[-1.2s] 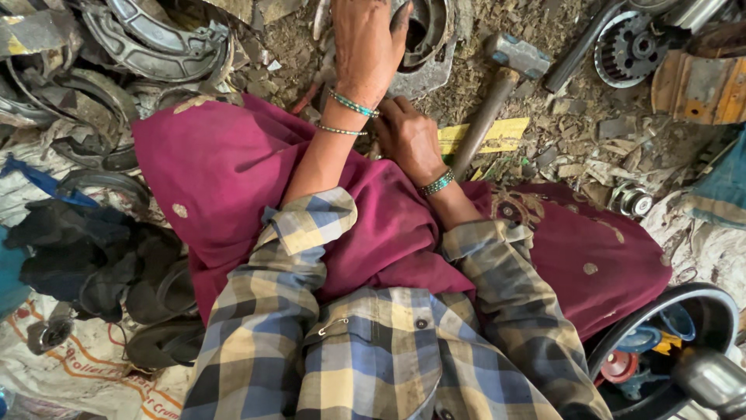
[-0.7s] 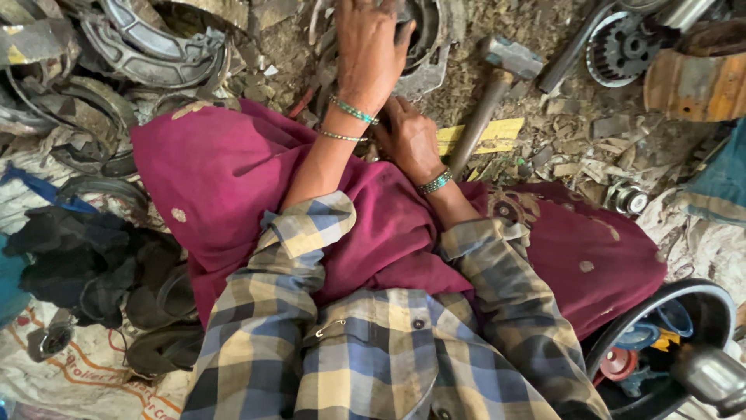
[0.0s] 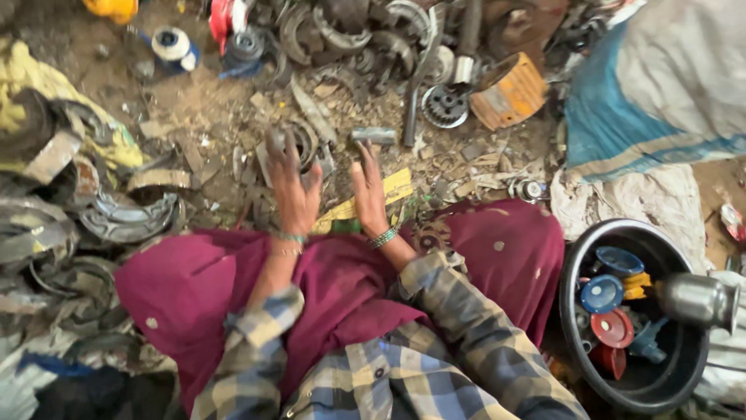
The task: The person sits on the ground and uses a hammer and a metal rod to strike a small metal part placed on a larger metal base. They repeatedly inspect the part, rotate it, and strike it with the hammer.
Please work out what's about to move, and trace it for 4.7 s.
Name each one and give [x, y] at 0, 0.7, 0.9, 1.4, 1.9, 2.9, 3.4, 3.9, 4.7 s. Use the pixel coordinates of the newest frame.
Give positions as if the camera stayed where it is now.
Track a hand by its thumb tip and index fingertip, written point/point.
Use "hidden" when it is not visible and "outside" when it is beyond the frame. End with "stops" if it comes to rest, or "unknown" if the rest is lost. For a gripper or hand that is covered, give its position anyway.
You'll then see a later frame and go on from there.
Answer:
left hand: [321, 167]/[291, 132] [330, 199]/[321, 174] [318, 206]/[316, 179] [357, 241]/[373, 187] [381, 237]/[367, 188] [342, 246]/[321, 207] [363, 238]/[368, 216] [349, 252]/[355, 210] [328, 267]/[358, 222]
right hand: [353, 168]/[356, 148] [481, 161]/[410, 133] [444, 192]/[377, 158] [403, 215]/[386, 170] [393, 221]/[373, 175] [349, 309]/[323, 233] [398, 256]/[373, 186] [373, 239]/[349, 192] [352, 196]/[358, 154]

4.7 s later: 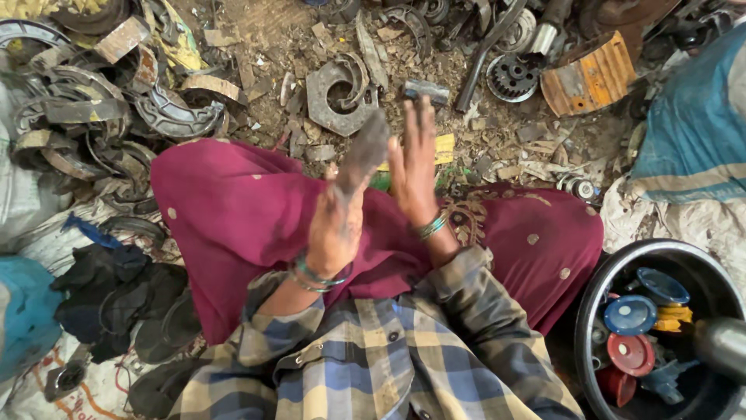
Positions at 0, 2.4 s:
right hand: [389, 145]/[406, 102] [362, 174]/[363, 147]

